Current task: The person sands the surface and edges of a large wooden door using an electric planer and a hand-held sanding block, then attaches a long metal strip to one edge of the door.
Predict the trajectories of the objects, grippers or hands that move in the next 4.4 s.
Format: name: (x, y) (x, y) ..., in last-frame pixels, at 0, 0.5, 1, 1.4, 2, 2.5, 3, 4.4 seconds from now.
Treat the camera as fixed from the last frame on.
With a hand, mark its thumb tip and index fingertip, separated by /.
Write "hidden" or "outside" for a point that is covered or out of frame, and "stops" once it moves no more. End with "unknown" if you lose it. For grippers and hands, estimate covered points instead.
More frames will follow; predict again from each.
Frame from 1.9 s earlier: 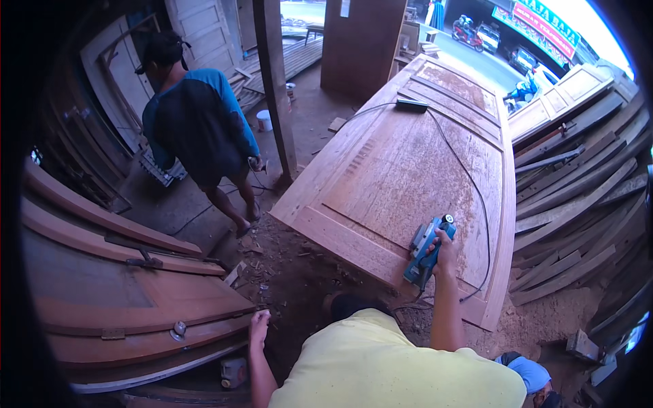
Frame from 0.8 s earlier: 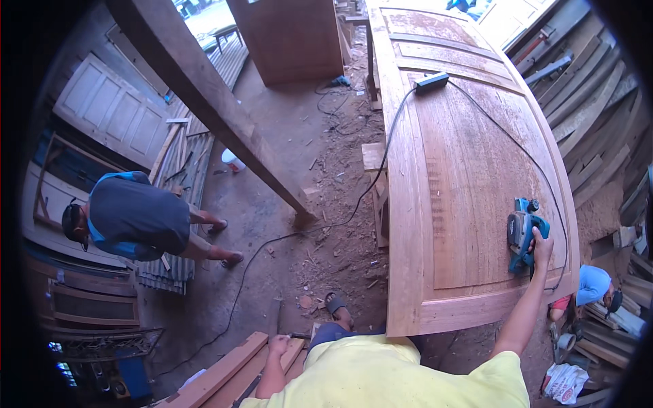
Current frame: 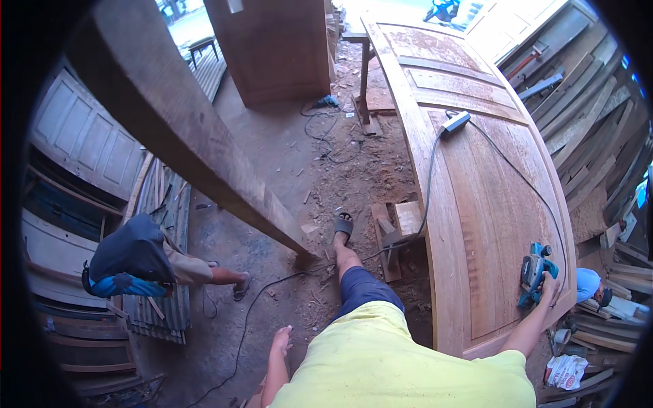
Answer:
blue electric planer: (536, 274) (514, 269) (513, 271) (452, 164) (271, 106) hidden hidden (278, 100)
left hand: (291, 325)/(292, 326) (336, 173)/(336, 176) (411, 109)/(418, 102) (401, 104)/(411, 106) (394, 106)/(401, 116) (348, 107)/(364, 118) (316, 110)/(327, 127) outside
right hand: (546, 271)/(544, 277) (528, 265)/(523, 271) (528, 267)/(525, 271) (468, 162)/(465, 173) (272, 99)/(261, 115) (232, 94)/(225, 101) (237, 86)/(231, 92) (276, 92)/(271, 102)

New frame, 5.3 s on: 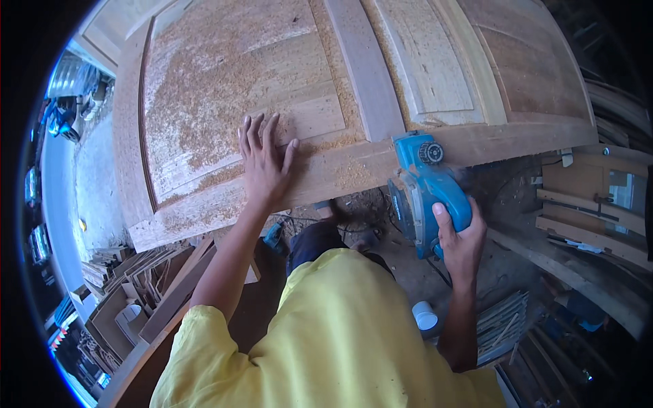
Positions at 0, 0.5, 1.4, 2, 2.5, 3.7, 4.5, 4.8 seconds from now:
blue electric planer: (425, 194) (409, 161) (392, 87) (401, 139) (380, 59) outside (477, 247) (450, 264)
right hand: (437, 206)/(451, 206) (427, 179)/(435, 150) (407, 88)/(412, 75) (421, 158)/(427, 129) (395, 55)/(397, 47) outside (496, 249)/(494, 253) (465, 265)/(466, 266)

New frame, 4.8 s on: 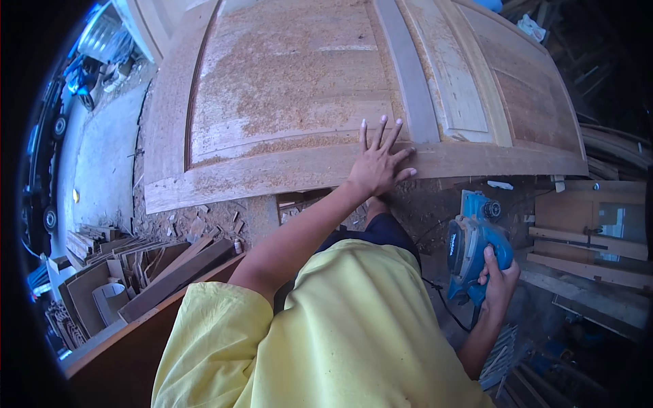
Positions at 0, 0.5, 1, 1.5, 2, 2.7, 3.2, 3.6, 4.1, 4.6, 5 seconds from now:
blue electric planer: (475, 248) (409, 215) (445, 232) (504, 259) (532, 220) (568, 199) (599, 217) (597, 212) (604, 200) (603, 192) (607, 169)
left hand: (411, 172)/(409, 145) (189, 172)/(173, 169) (187, 180)/(174, 173) (286, 137)/(268, 124) (500, 170)/(500, 147) (498, 167)/(495, 156) (523, 155)/(520, 150) (519, 142)/(516, 131) (519, 143)/(511, 124) (512, 138)/(507, 122) (598, 173)/(593, 159)
right hand: (489, 246)/(488, 251) (423, 213)/(428, 208) (460, 230)/(462, 228) (519, 257)/(516, 263) (538, 227)/(537, 230) (577, 204)/(574, 208) (609, 224)/(605, 222) (610, 217)/(606, 217) (616, 207)/(612, 207) (613, 193)/(611, 193) (619, 165)/(616, 165)

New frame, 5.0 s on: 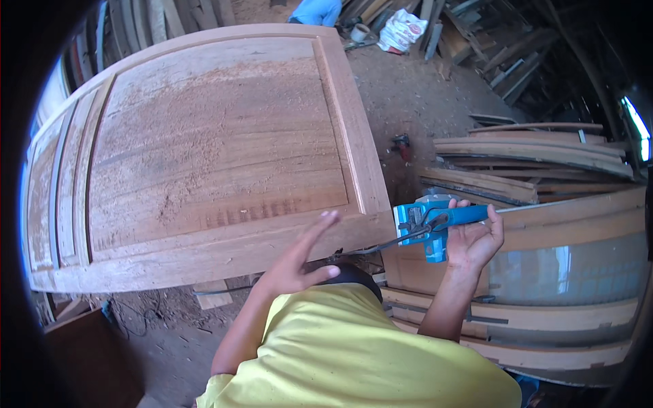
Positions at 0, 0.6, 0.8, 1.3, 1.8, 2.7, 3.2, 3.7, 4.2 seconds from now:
blue electric planer: (435, 223) (424, 182) (416, 204) (405, 219) (391, 223) (344, 231) (299, 238) (254, 246) (210, 250)
black power cord: (372, 248) (384, 270) (382, 275) (384, 283) (375, 291) (352, 310) (306, 321) (290, 329) (256, 334)
left hand: (328, 264)/(326, 221) (334, 287)/(328, 284) (335, 296)/(326, 298) (338, 311)/(322, 311) (329, 321)/(314, 317) (296, 348)/(288, 331) (237, 325)/(254, 294) (224, 347)/(236, 322) (192, 347)/(196, 318)
right hand: (490, 204)/(478, 203) (440, 194)/(439, 182) (436, 208)/(435, 199) (426, 218)/(410, 205) (414, 222)/(396, 209) (367, 229)/(345, 215) (321, 234)/(296, 220) (273, 237)/(248, 224) (218, 237)/(199, 226)

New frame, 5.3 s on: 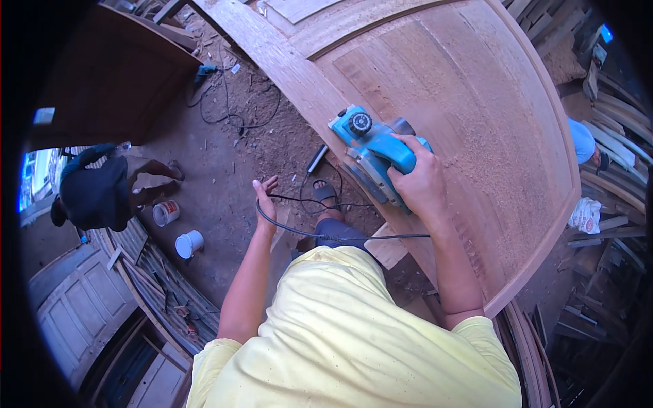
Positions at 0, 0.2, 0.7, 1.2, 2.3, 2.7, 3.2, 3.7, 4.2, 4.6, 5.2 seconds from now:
blue electric planer: (377, 155) (364, 135) (324, 92) (294, 63) (235, 5) outside outside (287, 48) (243, 8) (244, 3) (288, 51)
black power cord: (311, 236) (302, 229) (294, 227) (278, 202) (235, 111) (227, 89) (230, 107) (234, 125) (236, 118) (231, 111) (238, 125)
left hand: (253, 180)/(276, 176) (243, 179)/(265, 176) (239, 166)/(261, 166) (230, 142)/(249, 145) (177, 119)/(195, 120) (176, 122)/(194, 123) (164, 121)/(182, 120) (199, 96)/(209, 98) (182, 117)/(191, 118) (178, 104)/(192, 104) (193, 101)/(205, 101)
right hand: (392, 167)/(397, 138) (376, 150)/(379, 119) (334, 99)/(337, 71) (301, 64)/(307, 43) outside outside outside (295, 50)/(307, 33) (248, 1)/outside outside (297, 56)/(306, 37)

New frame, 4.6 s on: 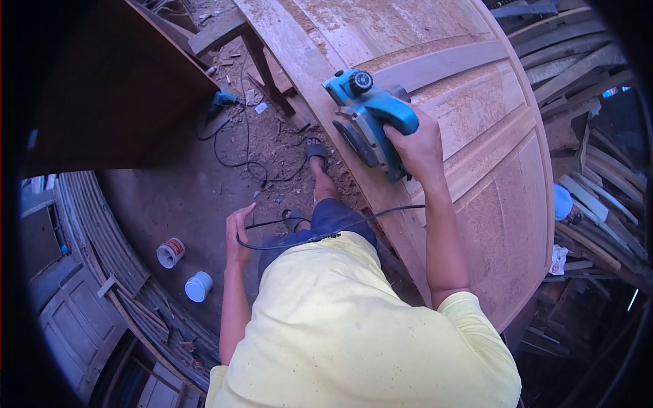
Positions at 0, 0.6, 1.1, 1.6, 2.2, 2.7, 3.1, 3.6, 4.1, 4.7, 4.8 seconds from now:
blue electric planer: (369, 122) (411, 223) (380, 166) (354, 120) (320, 74) (286, 31) (259, 3) outside outside outside outside
black power cord: (316, 239) (334, 265) (322, 250) (314, 239) (296, 210) (281, 170) (264, 146) (237, 115) (223, 75) (231, 100) (230, 99)
left hand: (240, 214)/(253, 206) (268, 220)/(275, 213) (247, 225)/(257, 218) (239, 217)/(250, 210) (225, 220)/(236, 213) (220, 200)/(230, 194) (208, 164)/(220, 164) (184, 140)/(198, 139) (180, 119)/(195, 118) (163, 114)/(180, 114) (163, 112)/(179, 113)
right hand: (390, 126)/(394, 104) (423, 241)/(432, 216) (397, 175)/(403, 148) (368, 116)/(374, 93) (328, 58)/(333, 42) (293, 13)/(301, 8) outside outside outside outside outside

